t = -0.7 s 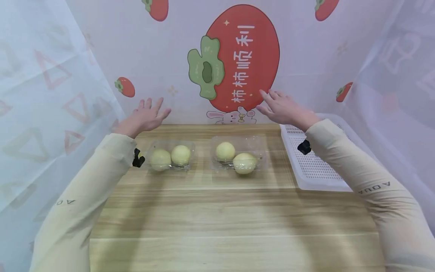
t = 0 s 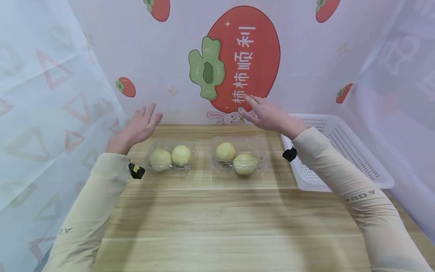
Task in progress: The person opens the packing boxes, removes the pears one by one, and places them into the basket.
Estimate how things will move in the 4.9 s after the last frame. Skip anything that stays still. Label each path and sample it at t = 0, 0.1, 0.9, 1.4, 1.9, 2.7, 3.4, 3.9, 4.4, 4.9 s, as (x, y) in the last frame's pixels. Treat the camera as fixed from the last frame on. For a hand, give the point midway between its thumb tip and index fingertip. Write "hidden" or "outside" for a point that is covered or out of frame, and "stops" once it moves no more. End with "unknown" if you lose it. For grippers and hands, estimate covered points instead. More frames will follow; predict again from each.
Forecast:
left hand: (153, 108) (153, 109) (143, 122) (146, 137) (148, 147) (147, 159) stops
right hand: (239, 106) (237, 107) (219, 121) (204, 135) (192, 149) (183, 166) (178, 168) stops

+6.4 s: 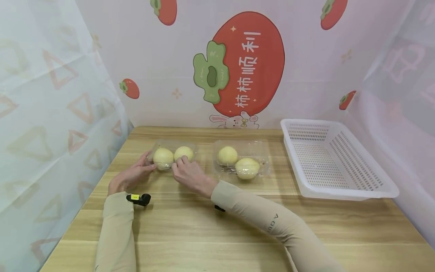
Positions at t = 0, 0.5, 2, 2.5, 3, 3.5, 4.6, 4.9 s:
left hand: (150, 158) (151, 157) (148, 158) (149, 161) (148, 159) (148, 153) (150, 146) (151, 146)
right hand: (177, 169) (177, 168) (181, 142) (182, 134) (187, 125) (185, 127) (156, 151) (154, 152)

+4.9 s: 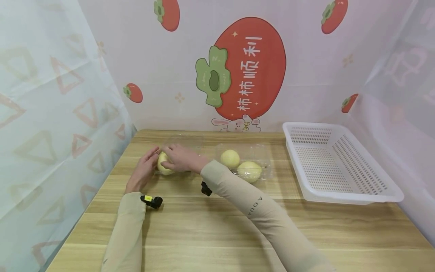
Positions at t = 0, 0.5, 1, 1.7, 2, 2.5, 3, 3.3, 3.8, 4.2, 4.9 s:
pale yellow pear: (167, 163) (167, 163) (167, 163) (167, 161) (167, 153) (177, 135) (190, 120) (190, 120) (210, 114) (240, 111) (282, 116)
right hand: (156, 156) (155, 160) (154, 161) (153, 160) (154, 151) (164, 134) (178, 118) (178, 116) (197, 111) (226, 108) (269, 113)

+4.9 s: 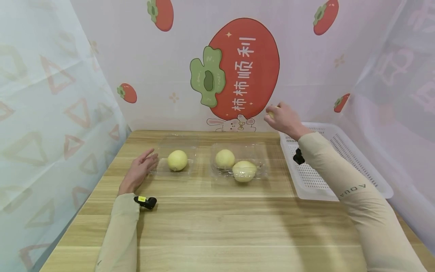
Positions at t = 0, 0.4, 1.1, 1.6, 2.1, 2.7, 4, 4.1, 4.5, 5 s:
pale yellow pear: (276, 116) (296, 123) (312, 142) (319, 151) stops
right hand: (263, 113) (285, 121) (299, 138) (305, 146) (309, 139) (299, 123) (229, 116) (223, 119) (199, 128) (180, 137)

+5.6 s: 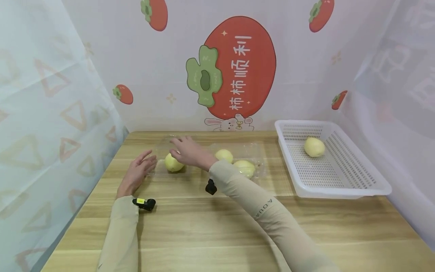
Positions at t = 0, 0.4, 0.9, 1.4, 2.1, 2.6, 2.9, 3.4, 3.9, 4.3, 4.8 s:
pale yellow pear: (174, 162) (174, 162) (173, 161) (172, 163) (171, 163) (172, 162) (175, 159) (180, 150) (194, 138) (213, 128) (246, 121)
right hand: (166, 146) (164, 147) (158, 153) (160, 160) (155, 168) (157, 166) (160, 161) (167, 153) (180, 140) (199, 130) (231, 122)

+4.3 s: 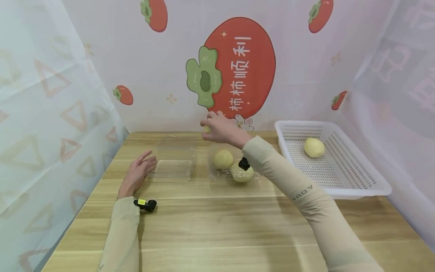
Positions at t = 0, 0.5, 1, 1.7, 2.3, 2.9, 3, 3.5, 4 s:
pale yellow pear: (213, 128) (246, 122) (262, 124) (288, 129) (296, 141) (296, 146) stops
right hand: (199, 130) (231, 123) (250, 124) (276, 127) (286, 139) (283, 144) (283, 144) (285, 142) (287, 137)

